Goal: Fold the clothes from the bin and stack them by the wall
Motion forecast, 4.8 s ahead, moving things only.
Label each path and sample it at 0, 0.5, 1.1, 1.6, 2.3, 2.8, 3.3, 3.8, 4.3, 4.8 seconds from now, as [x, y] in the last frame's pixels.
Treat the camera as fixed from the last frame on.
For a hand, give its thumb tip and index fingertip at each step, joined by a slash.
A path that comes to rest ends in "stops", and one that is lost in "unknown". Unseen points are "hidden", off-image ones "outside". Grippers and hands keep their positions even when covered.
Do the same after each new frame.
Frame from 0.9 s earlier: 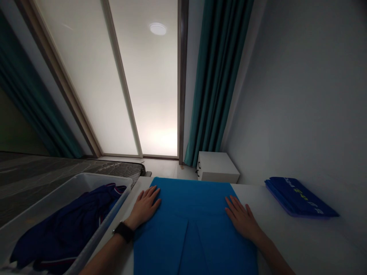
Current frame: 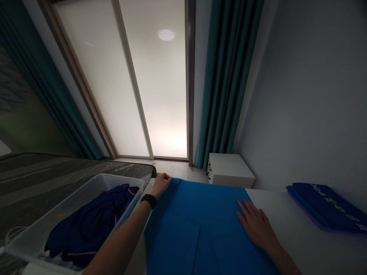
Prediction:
left hand: [170, 179]/[170, 182] [175, 196]/[175, 199] [176, 197]/[175, 199] [171, 190]/[171, 187] [173, 187]/[173, 184] [180, 190]/[181, 190] [197, 206]/[199, 206] [199, 214]/[201, 211] [198, 215]/[202, 210] [229, 192]/[231, 194]
right hand: [238, 215]/[238, 202] [236, 213]/[238, 202] [175, 190]/[177, 192] [179, 195]/[179, 197] [176, 208]/[175, 211] [186, 205]/[184, 209] [245, 197]/[241, 198] [247, 192]/[246, 195] [231, 213]/[228, 216] [234, 220]/[225, 217]

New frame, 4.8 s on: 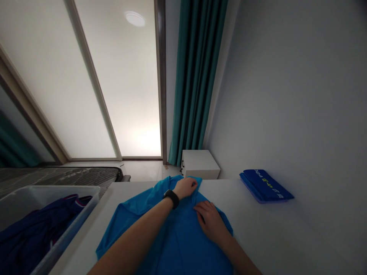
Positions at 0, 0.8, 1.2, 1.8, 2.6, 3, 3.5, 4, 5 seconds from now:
bright blue T-shirt with white print: [177, 229] [177, 227] [179, 232] [177, 230] [175, 228] [173, 218] [174, 216] [173, 224] [171, 229]
left hand: [196, 186]/[197, 188] [201, 171]/[200, 175] [199, 175]/[196, 177] [182, 182]/[184, 185] [160, 195]/[164, 196] [134, 165]/[135, 163] [131, 163]/[129, 162] [128, 169]/[127, 173] [119, 198]/[119, 197]
right hand: [199, 211]/[191, 210] [199, 213]/[191, 209] [202, 194]/[199, 190] [200, 181]/[199, 180] [206, 177]/[205, 175] [210, 166]/[211, 164] [212, 165]/[214, 164] [215, 173]/[215, 175] [219, 196]/[217, 193]

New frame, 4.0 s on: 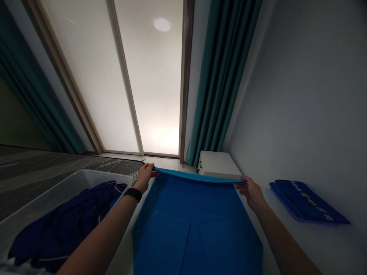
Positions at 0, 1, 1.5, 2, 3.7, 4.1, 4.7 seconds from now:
bright blue T-shirt with white print: [197, 223] [194, 227] [194, 230] stops
left hand: [156, 164]/[155, 167] [149, 189]/[147, 188] [147, 198]/[146, 197] [146, 197]/[144, 197] [146, 193]/[145, 193] [147, 197]/[145, 196] [148, 199]/[145, 201]
right hand: [242, 178]/[240, 180] [245, 203]/[242, 200] [248, 216]/[244, 210] [252, 217]/[247, 209] [249, 210]/[245, 203] [247, 213]/[243, 206] [248, 214]/[248, 215]

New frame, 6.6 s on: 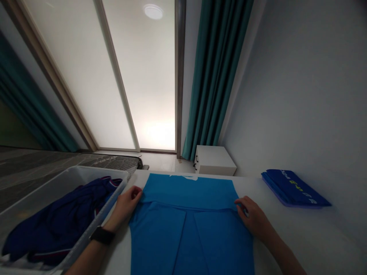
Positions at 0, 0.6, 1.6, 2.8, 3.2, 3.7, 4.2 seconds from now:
bright blue T-shirt with white print: [191, 223] [191, 215] [190, 213] [191, 220] [191, 220] [191, 220] [193, 224]
left hand: [143, 192]/[142, 194] [140, 194]/[141, 196] [148, 190]/[155, 181] [163, 186]/[163, 176] [161, 184]/[161, 175] [158, 193]/[159, 196] [151, 208]/[148, 210]
right hand: [235, 207]/[231, 207] [144, 197]/[141, 199] [165, 187]/[163, 178] [218, 185]/[220, 176] [220, 184]/[221, 176] [228, 198]/[227, 201] [184, 214]/[180, 215]

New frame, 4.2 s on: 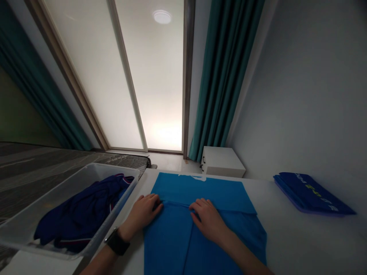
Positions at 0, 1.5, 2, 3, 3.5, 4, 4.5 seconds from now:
left hand: [161, 204]/[158, 206] [163, 206]/[164, 208] [161, 201]/[165, 194] [161, 203]/[164, 196] [182, 215]/[189, 210] [226, 213]/[227, 212] [226, 215]/[230, 209]
right hand: [194, 213]/[190, 213] [173, 211]/[170, 209] [183, 204]/[182, 202] [194, 210]/[190, 201] [224, 209]/[218, 207] [243, 214]/[243, 217] [245, 221]/[241, 223]

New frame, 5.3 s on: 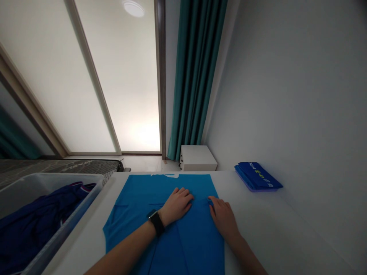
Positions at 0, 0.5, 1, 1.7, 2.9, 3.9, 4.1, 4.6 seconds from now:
bright blue T-shirt with white print: [169, 224] [167, 220] [167, 220] [167, 220] [169, 206] outside outside outside
left hand: [191, 203]/[193, 202] [195, 218]/[199, 201] [178, 207]/[182, 191] [147, 193]/[148, 181] [131, 177]/[132, 177] [106, 200]/[104, 198] [93, 224]/[94, 219] [93, 251]/[95, 251]
right hand: [212, 205]/[207, 198] [197, 216]/[197, 199] [195, 213]/[196, 196] [182, 191]/[186, 181] [211, 175]/[210, 176] [232, 194]/[233, 195] [238, 211]/[237, 211] [230, 233]/[229, 229]

